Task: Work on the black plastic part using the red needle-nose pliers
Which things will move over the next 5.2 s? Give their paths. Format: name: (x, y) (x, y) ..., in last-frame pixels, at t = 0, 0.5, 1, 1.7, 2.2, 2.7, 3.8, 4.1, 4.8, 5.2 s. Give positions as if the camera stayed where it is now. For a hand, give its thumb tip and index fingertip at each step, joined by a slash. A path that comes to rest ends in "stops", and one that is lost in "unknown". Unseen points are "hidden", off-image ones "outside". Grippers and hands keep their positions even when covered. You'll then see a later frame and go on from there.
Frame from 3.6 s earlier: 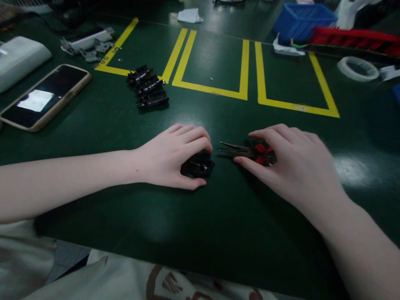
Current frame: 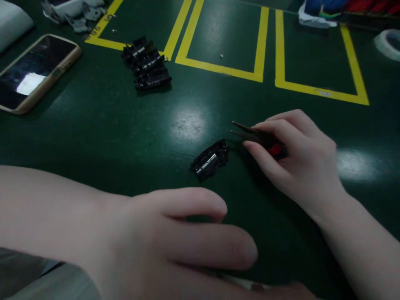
black plastic part: (209, 159) (209, 159) (209, 159) (210, 150) (203, 154) (205, 148) (205, 145) (205, 146) stops
red needle-nose pliers: (262, 137) (269, 138) (261, 134) (298, 107) (268, 143) (266, 149) (262, 146) (262, 147) stops
right hand: (249, 143)/(251, 133) (254, 145)/(277, 118) (256, 145)/(271, 126) (282, 119)/(288, 100) (263, 137)/(264, 130) (255, 145)/(265, 144) (256, 147)/(263, 147) (262, 148)/(267, 147) (260, 153)/(265, 152) (264, 152)/(269, 151)

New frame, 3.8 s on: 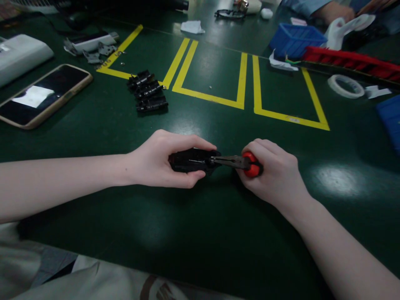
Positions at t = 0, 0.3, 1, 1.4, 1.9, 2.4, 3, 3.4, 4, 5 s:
black plastic part: (194, 160) (195, 161) (195, 162) (196, 163) (196, 163) (196, 167) (196, 165) (198, 167) (196, 175) (193, 171)
red needle-nose pliers: (244, 163) (244, 163) (244, 165) (245, 165) (246, 165) (246, 168) (244, 165) (248, 166) (245, 172) (240, 171)
left hand: (202, 174)/(218, 153) (204, 177)/(217, 153) (206, 180)/(217, 160) (205, 180)/(216, 160) (204, 180)/(215, 161) (204, 185)/(217, 166) (204, 182)/(216, 164) (205, 185)/(217, 165) (202, 193)/(214, 179) (203, 193)/(215, 166)
right hand: (240, 163)/(245, 163) (244, 163)/(248, 163) (243, 168)/(246, 167) (246, 167)/(249, 167) (245, 167)/(249, 166) (233, 172)/(240, 150) (254, 157)/(245, 157) (261, 152)/(251, 159) (257, 157)/(249, 163) (253, 151)/(242, 165)

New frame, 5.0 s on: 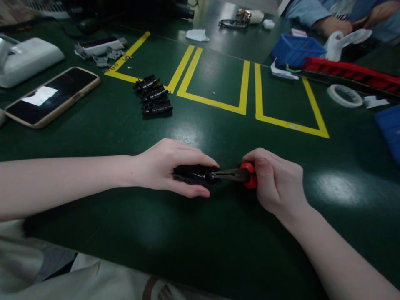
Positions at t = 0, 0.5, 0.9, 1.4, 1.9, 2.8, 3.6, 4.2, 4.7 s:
black plastic part: (196, 174) (197, 173) (195, 168) (197, 165) (200, 165) (198, 171) (199, 172) (213, 160) (211, 174)
red needle-nose pliers: (241, 175) (242, 174) (240, 169) (241, 167) (254, 164) (243, 172) (246, 172) (257, 155) (247, 163)
left hand: (206, 196)/(217, 170) (205, 193)/(219, 169) (208, 187)/(216, 168) (210, 182)/(217, 170) (210, 181)/(218, 169) (205, 189)/(219, 175) (206, 191)/(222, 173) (206, 182)/(222, 146) outside/(198, 265)
right hand: (255, 157)/(244, 170) (252, 159)/(244, 169) (230, 177)/(236, 155) (237, 177)/(239, 155) (244, 165)/(247, 160) (243, 173)/(243, 168) (246, 168)/(246, 165) (256, 159)/(261, 157) (250, 166)/(252, 163)

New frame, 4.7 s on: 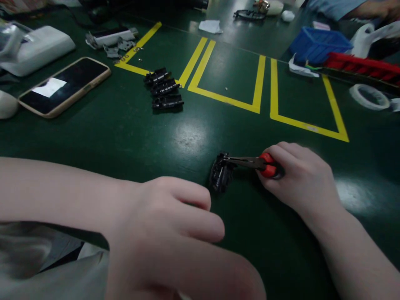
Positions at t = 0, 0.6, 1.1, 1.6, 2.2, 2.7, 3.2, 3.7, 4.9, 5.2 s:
black plastic part: (220, 173) (221, 174) (218, 175) (215, 173) (210, 165) (217, 166) (206, 174) (206, 169) (205, 166) (206, 165)
red needle-nose pliers: (259, 164) (256, 167) (255, 168) (253, 170) (254, 169) (250, 172) (251, 174) (250, 171) stops
left hand: outside/(211, 269) (225, 183)/(261, 165) (218, 191)/(249, 149) (219, 184)/(231, 159) (214, 175)/(222, 162) (219, 199)/(205, 160) (216, 192)/(224, 168) (212, 180)/(212, 162) (218, 189)/(208, 168) (218, 192)/(210, 166)
right hand: (263, 167)/(265, 164) (262, 169)/(262, 166) (262, 171)/(261, 167) (259, 171)/(259, 169) (261, 171)/(260, 169) (258, 173)/(256, 169) (257, 170)/(258, 169) (236, 180)/(251, 167) (237, 177)/(255, 169) (236, 175)/(254, 171)

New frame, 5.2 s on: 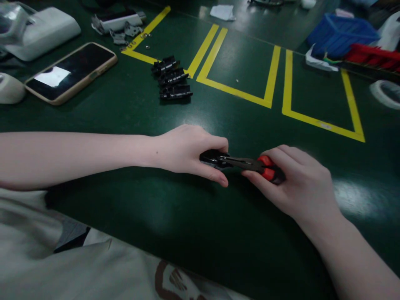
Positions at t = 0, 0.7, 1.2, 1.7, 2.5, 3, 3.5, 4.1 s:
black plastic part: (214, 159) (215, 164) (213, 163) (212, 162) (222, 163) (231, 144) (228, 133) (245, 135)
red needle-nose pliers: (258, 166) (270, 156) (267, 153) (264, 150) (267, 152) (267, 141) (270, 157) (279, 147)
left hand: (225, 186)/(218, 160) (221, 182)/(229, 165) (213, 178)/(236, 170) (224, 172)/(231, 175) (222, 167)/(224, 165) (224, 143)/(234, 144) (224, 162)/(245, 103) (251, 153)/(279, 104)
right hand: (244, 171)/(263, 168) (256, 159)/(267, 155) (254, 157)/(268, 152) (254, 153)/(270, 151) (256, 155)/(269, 147) (257, 144)/(269, 136) (258, 160)/(266, 140) (265, 155)/(272, 136)

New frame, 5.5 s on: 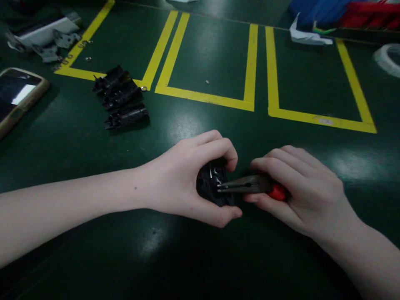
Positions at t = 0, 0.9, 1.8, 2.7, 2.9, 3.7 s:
black plastic part: (214, 182) (212, 189) (209, 196) (208, 177) (204, 178) (203, 181)
red needle-nose pliers: (259, 184) (258, 189) (256, 193) (258, 178) stops
left hand: (233, 210)/(230, 176) (232, 222)/(223, 178) (221, 227)/(223, 188) (226, 197)/(213, 164) (226, 197)/(216, 172) (223, 212)/(205, 168)
right hand: (243, 193)/(252, 175) (242, 199)/(252, 180) (240, 201)/(249, 185) (243, 186)/(254, 174) (241, 188)/(253, 175) (239, 188)/(253, 174)

